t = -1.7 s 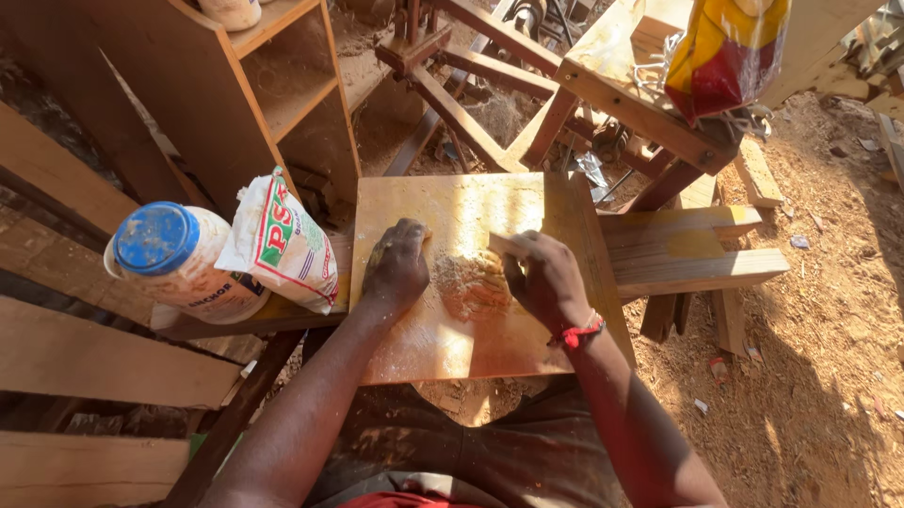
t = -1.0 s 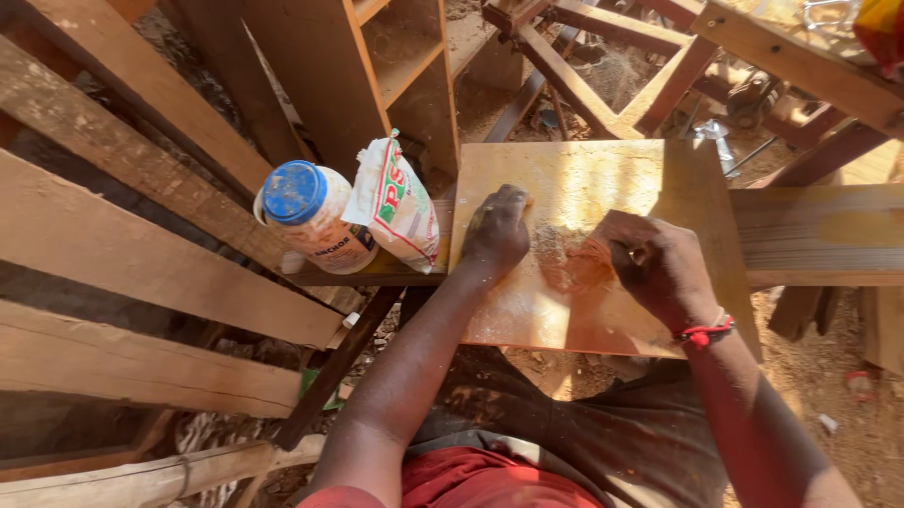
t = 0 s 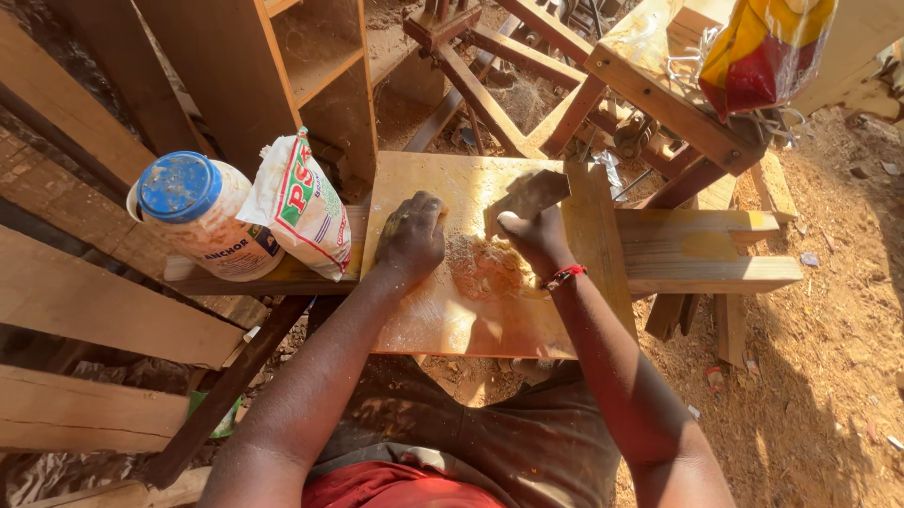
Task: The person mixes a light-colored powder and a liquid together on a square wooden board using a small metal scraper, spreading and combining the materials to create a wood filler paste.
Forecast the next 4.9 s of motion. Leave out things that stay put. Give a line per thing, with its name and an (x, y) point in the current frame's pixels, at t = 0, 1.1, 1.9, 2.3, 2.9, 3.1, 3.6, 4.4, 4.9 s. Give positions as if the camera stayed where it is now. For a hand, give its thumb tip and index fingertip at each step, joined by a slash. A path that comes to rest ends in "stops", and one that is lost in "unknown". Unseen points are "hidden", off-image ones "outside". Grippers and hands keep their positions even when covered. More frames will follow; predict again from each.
small metal scraper: (528, 199) (549, 230) (526, 251) (526, 204) (517, 246) (520, 248) (514, 243) (527, 229) (502, 225)
right hand: (504, 215)/(510, 191) (539, 237)/(542, 220) (518, 259)/(508, 250) (523, 212)/(521, 206) (512, 248)/(502, 239) (513, 258)/(503, 249) (511, 251)/(500, 247) (524, 238)/(514, 231) (510, 234)/(486, 224)

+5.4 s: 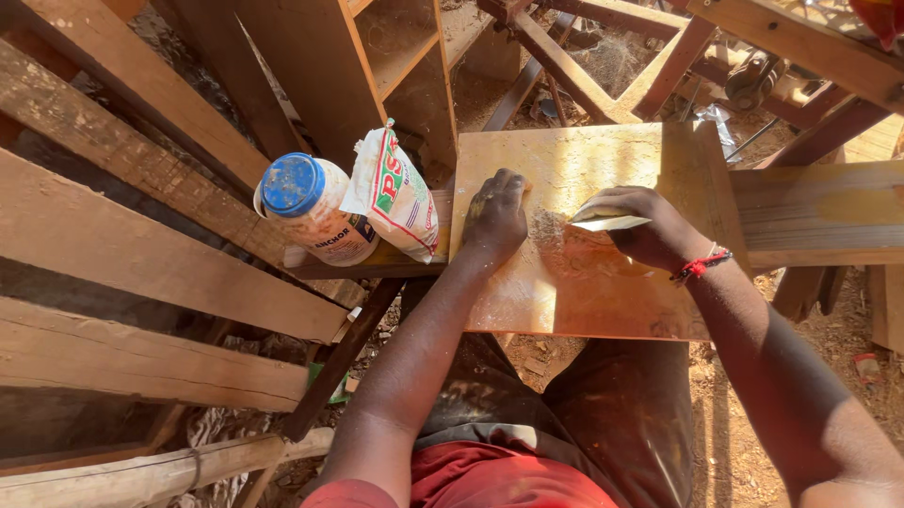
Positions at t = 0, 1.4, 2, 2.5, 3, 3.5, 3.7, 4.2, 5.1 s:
small metal scraper: (607, 222) (629, 207) (631, 210) (635, 204) (645, 198) (632, 236) (625, 256) (622, 229) (640, 202)
right hand: (604, 231)/(577, 219) (606, 228)/(618, 243) (630, 220)/(632, 227) (633, 221)/(646, 228) (648, 206)/(643, 208) (630, 243)/(613, 234) (623, 266)/(604, 256) (621, 237)/(608, 222) (638, 217)/(622, 207)

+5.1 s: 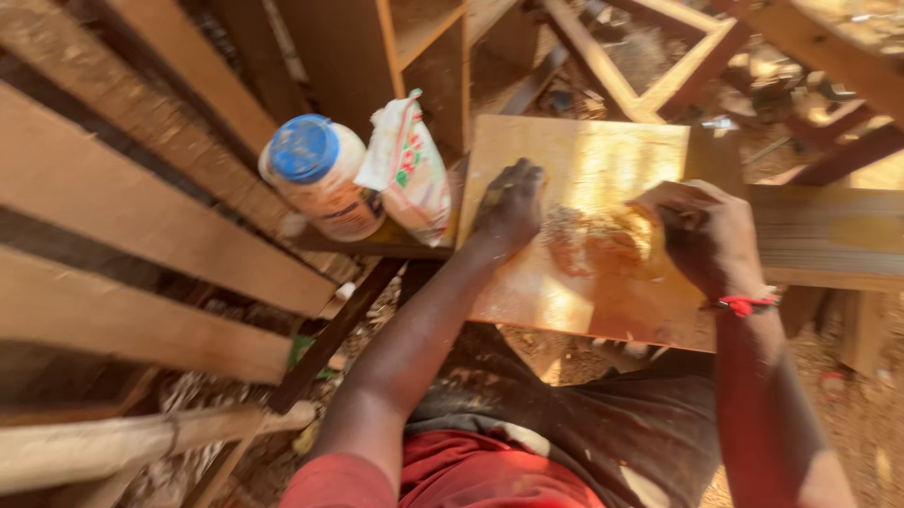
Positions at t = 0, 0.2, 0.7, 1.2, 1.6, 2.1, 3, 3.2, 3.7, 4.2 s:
small metal scraper: (667, 199) (653, 199) (651, 218) (650, 229) (688, 215) (739, 263) (713, 239) (676, 223) (646, 218) (703, 236)
right hand: (662, 214)/(647, 201) (652, 203)/(648, 193) (646, 228)/(633, 215) (646, 235)/(630, 223) (664, 235)/(665, 215) (741, 268)/(749, 258) (706, 238)/(704, 255) (678, 231)/(671, 235) (652, 227)/(651, 231) (689, 243)/(687, 250)

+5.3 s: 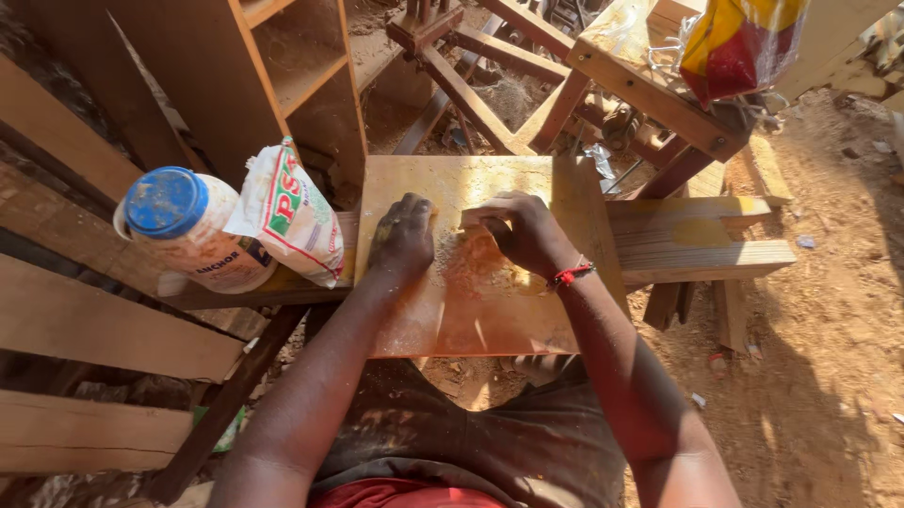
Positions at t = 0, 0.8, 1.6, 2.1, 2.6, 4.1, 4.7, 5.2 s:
small metal scraper: (483, 216) (516, 240) (516, 237) (524, 255) (510, 249) (553, 259) (537, 241) (500, 241)
right hand: (485, 221)/(479, 215) (525, 249)/(509, 239) (522, 251)/(512, 240) (526, 262)/(512, 249) (515, 256)/(504, 239) (554, 263)/(547, 252) (531, 241)/(518, 234) (494, 244)/(492, 242)

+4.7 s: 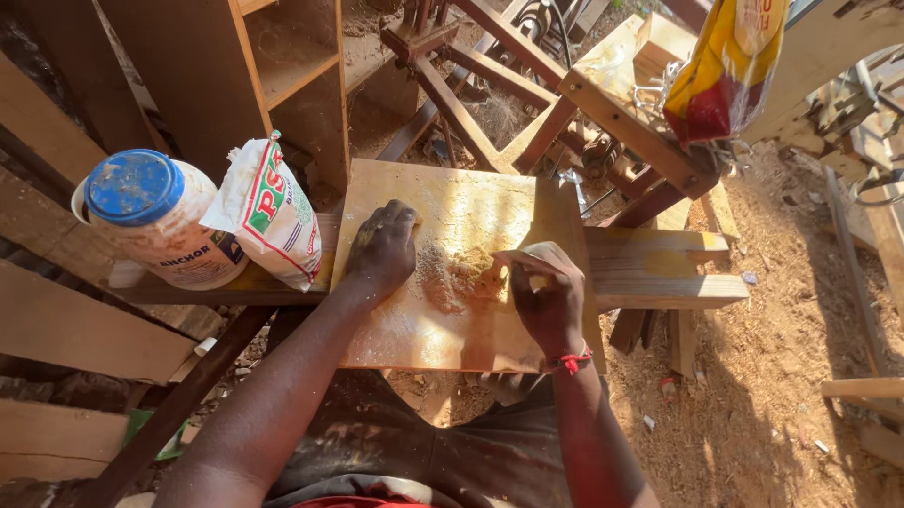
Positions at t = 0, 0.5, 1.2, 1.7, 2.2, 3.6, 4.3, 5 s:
small metal scraper: (523, 261) (484, 258) (533, 266) (536, 267) (537, 265) (552, 265) (482, 281) (535, 290)
right hand: (517, 261)/(505, 253) (478, 261)/(476, 259) (514, 286)/(513, 274) (525, 275)/(522, 270) (528, 279)/(523, 291) (535, 268)/(536, 275) (486, 279)/(472, 268) (528, 286)/(530, 277)

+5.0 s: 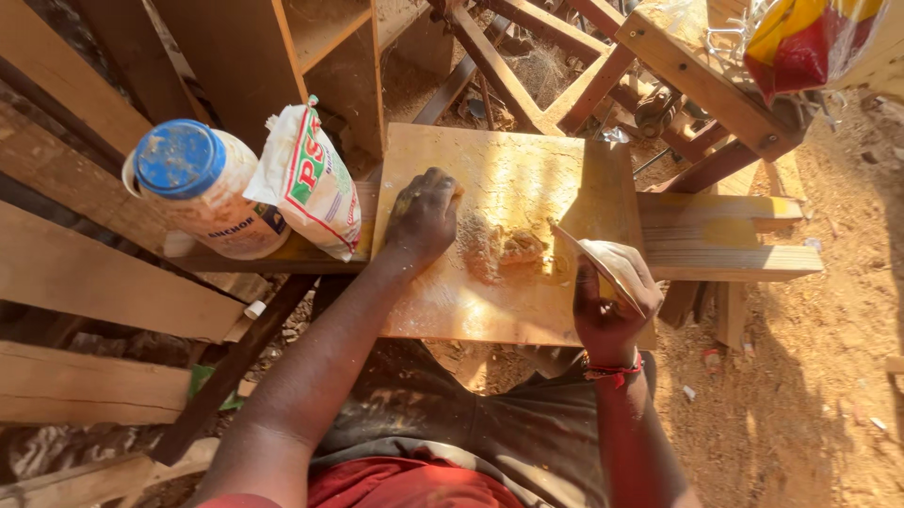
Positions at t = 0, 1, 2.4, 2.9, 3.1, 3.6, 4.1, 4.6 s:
small metal scraper: (588, 258) (558, 243) (557, 296) (570, 272) (557, 282) (543, 245) (559, 264) (530, 248)
right hand: (580, 254)/(584, 244) (556, 245)/(555, 243) (574, 333)/(582, 309) (573, 296)/(558, 254) (569, 303)/(552, 271) (565, 268)/(539, 246) (576, 272)/(564, 268) (507, 292)/(488, 286)

